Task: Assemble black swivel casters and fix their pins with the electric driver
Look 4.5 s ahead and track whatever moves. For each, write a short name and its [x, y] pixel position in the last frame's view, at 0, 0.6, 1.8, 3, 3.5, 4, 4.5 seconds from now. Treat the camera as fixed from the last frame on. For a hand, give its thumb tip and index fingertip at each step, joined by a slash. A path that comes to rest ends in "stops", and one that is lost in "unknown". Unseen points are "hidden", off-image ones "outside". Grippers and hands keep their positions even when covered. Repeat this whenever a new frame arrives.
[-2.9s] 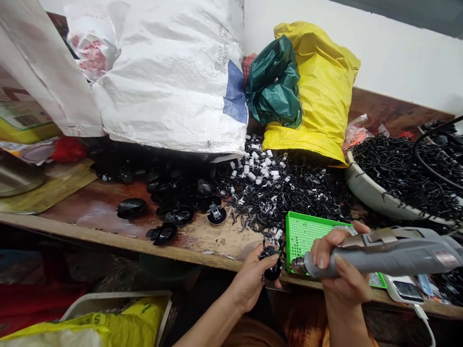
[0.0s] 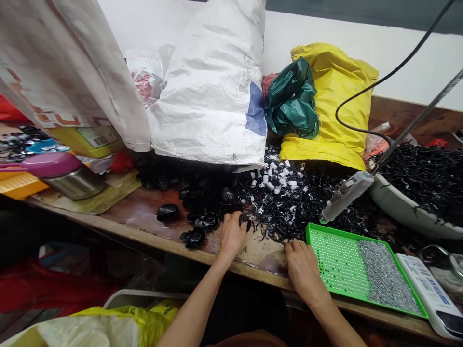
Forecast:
black swivel caster: [244, 222] [253, 252] [254, 250] [268, 261] [256, 262] [254, 265] [267, 272]
small black plastic lever: hidden hidden hidden hidden hidden [290, 213] [265, 253]
left hand: [243, 223]/[244, 216] [260, 249]/[257, 238] [258, 246]/[254, 235] [275, 265]/[272, 253] [262, 263]/[260, 254] [259, 262]/[256, 252] [273, 271]/[274, 261]
right hand: [293, 253]/[284, 253] [282, 254]/[280, 258] [279, 254]/[275, 258] [267, 274]/[268, 257] [266, 264]/[259, 255] [290, 222]/[286, 214] [275, 257]/[276, 259]

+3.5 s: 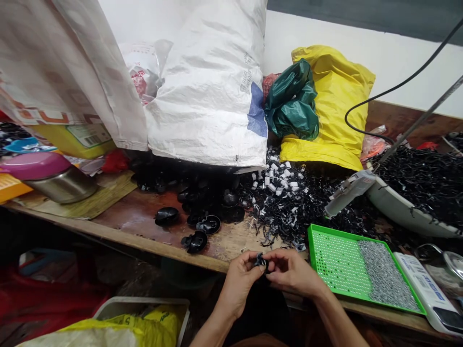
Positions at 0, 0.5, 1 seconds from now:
black swivel caster: [263, 265] [262, 268] [275, 275]
small black plastic lever: hidden [294, 215] [272, 256]
left hand: [269, 266]/[266, 257] [266, 265]/[262, 255] [281, 274]/[281, 264]
right hand: [272, 266]/[265, 257] [295, 224]/[290, 215] [281, 259]/[282, 261]

